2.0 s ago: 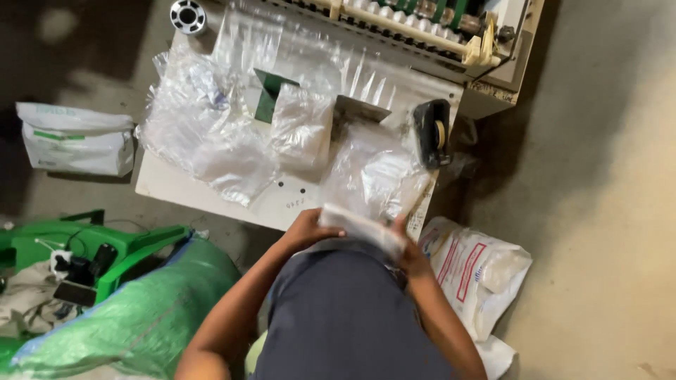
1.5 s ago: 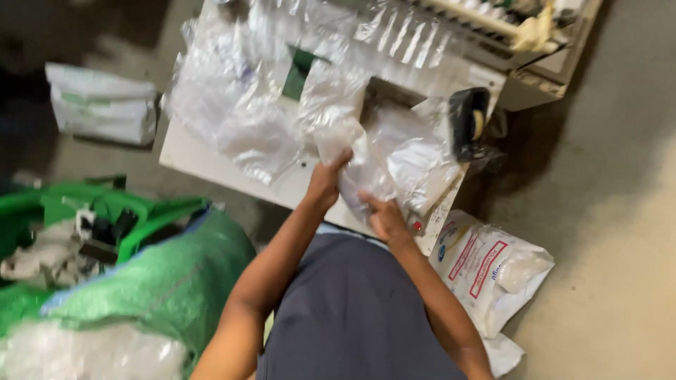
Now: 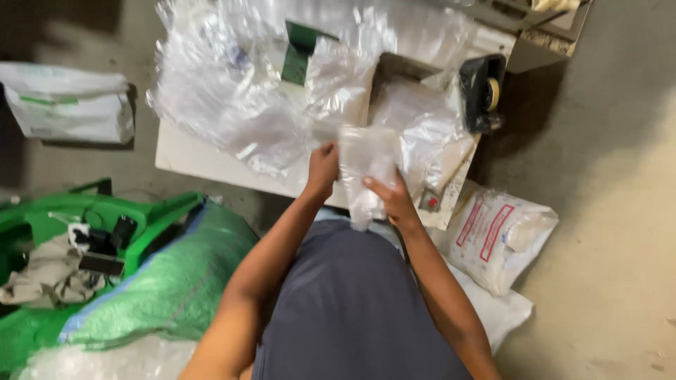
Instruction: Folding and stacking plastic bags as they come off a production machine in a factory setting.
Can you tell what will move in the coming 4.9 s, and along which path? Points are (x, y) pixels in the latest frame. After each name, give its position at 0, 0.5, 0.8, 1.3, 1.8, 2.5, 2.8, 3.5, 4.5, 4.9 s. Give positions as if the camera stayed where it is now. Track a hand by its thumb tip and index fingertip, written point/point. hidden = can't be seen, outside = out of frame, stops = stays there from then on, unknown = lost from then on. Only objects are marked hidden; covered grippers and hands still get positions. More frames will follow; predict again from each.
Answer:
bundle of clear plastic bags: (369, 169) (376, 176) (367, 188) (446, 153) stops
bundle of clear plastic bags: (423, 132) (423, 132) (423, 132) (409, 152) (419, 197) (394, 193) (387, 153) (394, 147) (364, 170) (358, 195)
single clear plastic bag: (325, 142) (371, 166) (368, 187) hidden hidden hidden hidden hidden hidden hidden
left hand: (340, 143)/(345, 153) (376, 163)/(375, 161) (439, 231)/(432, 226) (404, 141)/(388, 137) (403, 207)/(398, 216) (379, 187)/(363, 161) (398, 166)/(386, 149) (333, 198)/(333, 193) (354, 185)/(350, 156) (344, 192)/(336, 180)
right hand: (362, 178)/(374, 164) (389, 190)/(383, 175) (402, 204)/(396, 204) (422, 135)/(442, 141) (425, 203)/(430, 193) (403, 206)/(397, 197) (385, 170)/(394, 154) (403, 167)/(413, 157) (351, 168)/(369, 156) (373, 196)/(381, 177)

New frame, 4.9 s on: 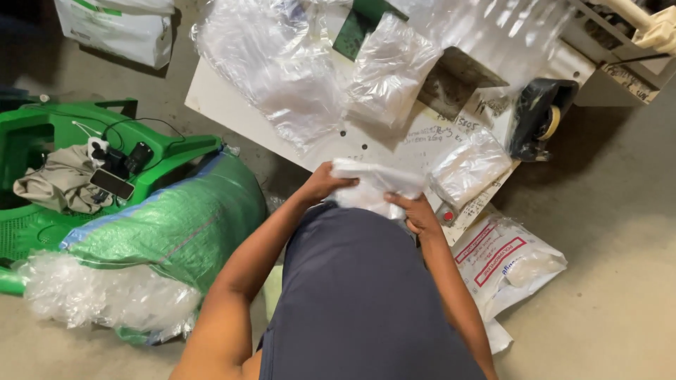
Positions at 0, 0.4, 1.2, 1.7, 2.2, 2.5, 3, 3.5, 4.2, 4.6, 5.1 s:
bundle of clear plastic bags: (375, 187) (411, 171) (419, 173) (436, 173) (428, 178) (404, 178) (388, 189) (380, 193) (405, 185) (421, 163) (420, 165)
single clear plastic bag: hidden (307, 111) (374, 167) (430, 170) (429, 178) hidden hidden hidden hidden hidden hidden
left hand: (362, 180)/(358, 165) (319, 115)/(315, 126) (379, 165)/(383, 164) (457, 201)/(456, 197) (436, 189)/(447, 178) (402, 178)/(408, 167) (394, 180)/(404, 169) (395, 165)/(399, 161) (414, 173)/(405, 165) (420, 177)/(424, 177) (423, 192)/(431, 193)
right hand: (389, 192)/(402, 175) (425, 184)/(437, 172) (427, 195)/(444, 188) (436, 197)/(448, 189) (446, 168)/(446, 161) (411, 172)/(417, 156) (394, 188)/(425, 157) (397, 178)/(411, 164) (481, 161)/(483, 156) (529, 174)/(526, 185) (491, 182)/(483, 196)

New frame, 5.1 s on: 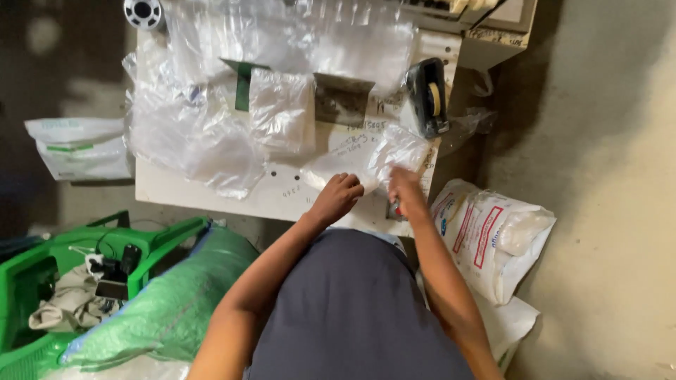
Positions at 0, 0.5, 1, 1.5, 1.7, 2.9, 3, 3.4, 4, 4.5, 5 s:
bundle of clear plastic bags: (399, 153) (399, 153) (378, 165) (357, 169) (356, 184) (346, 157) (347, 158) (350, 159) (315, 134) (282, 107) (280, 112)
bundle of clear plastic bags: (340, 174) (311, 146) (277, 111) (280, 111) (280, 111) (280, 111) (280, 111) (280, 111) (280, 111) hidden hidden
left hand: (354, 197)/(358, 195) (267, 115)/(266, 109) (289, 120)/(264, 105) (352, 162)/(355, 147) (356, 165)/(360, 160) (353, 175)/(350, 175) (355, 177)/(352, 177) (365, 180)/(363, 183) (250, 103)/(251, 97) (280, 107)/(253, 100) (278, 106)/(252, 101)
right hand: (395, 166)/(396, 181) (316, 140)/(322, 138) (392, 146)/(400, 132) (327, 202)/(341, 174) (358, 183)/(361, 165) (444, 134)/(448, 148) (444, 144)/(449, 154) (383, 168)/(385, 181) (322, 131)/(332, 123) (263, 101)/(294, 116) (264, 105)/(299, 115)

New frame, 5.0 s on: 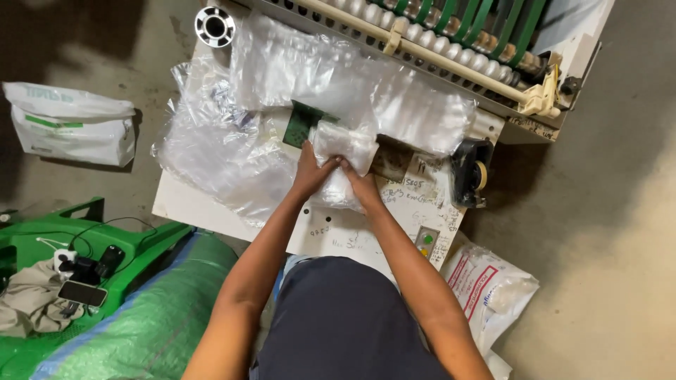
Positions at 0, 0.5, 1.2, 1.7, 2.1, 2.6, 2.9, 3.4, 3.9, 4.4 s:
bundle of clear plastic bags: (423, 111) (423, 111) (423, 111) (427, 111) (422, 114) (566, 196) (566, 250) (456, 301) (432, 279) (401, 260)
bundle of clear plastic bags: (301, 72) (301, 72) (301, 72) (302, 69) (300, 78) (408, 214) (404, 205) (414, 203) stops
left hand: (342, 155)/(308, 138) (333, 155)/(316, 144) (243, 86)/(273, 98) (240, 73)/(262, 87) (262, 60)/(261, 76) (390, 221)/(387, 201) (406, 193)/(380, 180) (440, 298)/(421, 289) (419, 277)/(394, 245) (399, 244)/(392, 234)
right hand: (337, 159)/(356, 165) (342, 159)/(355, 169) (427, 183)/(420, 182) (478, 136)/(449, 138) (447, 119)/(445, 127) (562, 203)/(575, 204) (540, 247)/(574, 236) (458, 293)/(459, 268) (437, 268)/(444, 285) (408, 267)/(410, 238)

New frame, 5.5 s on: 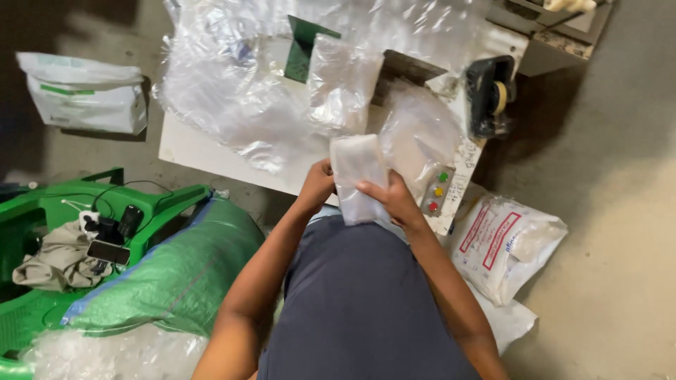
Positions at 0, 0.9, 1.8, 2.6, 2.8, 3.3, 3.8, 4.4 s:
bundle of clear plastic bags: (359, 177) (406, 171) (342, 85) stops
bundle of clear plastic bags: (419, 135) (419, 135) (442, 176) (402, 196) (425, 155) (467, 152) (383, 176) (385, 174)
single clear plastic bag: (315, 158) (401, 170) hidden hidden hidden hidden hidden hidden
left hand: (341, 165)/(341, 166) (447, 197)/(440, 195) (430, 200)/(426, 195) (383, 185)/(365, 164) (407, 167)/(372, 148) (369, 182)/(368, 167) (370, 179)/(373, 159) (367, 186)/(371, 160)
right hand: (359, 182)/(372, 171) (419, 191)/(408, 182) (446, 217)/(462, 172) (419, 194)/(411, 192) (425, 164)/(429, 164) (454, 170)/(463, 171) (380, 186)/(392, 168) (377, 169)/(408, 173)

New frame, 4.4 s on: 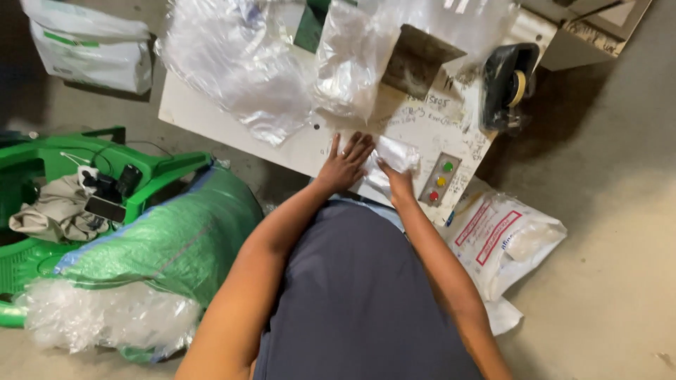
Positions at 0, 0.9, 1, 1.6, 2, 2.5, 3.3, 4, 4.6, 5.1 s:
bundle of clear plastic bags: (388, 164) (407, 165) (400, 168) (387, 171) (431, 191) (427, 175) (410, 162) (400, 186) (409, 184) (418, 139)
single clear plastic bag: hidden (271, 92) (278, 98) (341, 178) (399, 169) (425, 175) hidden hidden hidden hidden
left hand: (368, 174)/(375, 148) (285, 100)/(279, 104) (297, 112)/(279, 106) (358, 156)/(359, 147) (425, 169)/(424, 167) (463, 185)/(463, 183) (404, 160)/(409, 146) (408, 160)/(413, 156) (409, 171)/(402, 160) (416, 156)/(417, 148)
right hand: (380, 158)/(411, 165) (405, 172)/(425, 167) (399, 171)/(418, 165) (405, 168)/(423, 162) (421, 194)/(433, 186) (433, 183)/(426, 182) (395, 186)/(404, 161) (405, 176)/(417, 155) (421, 170)/(424, 153) (518, 111)/(515, 125)

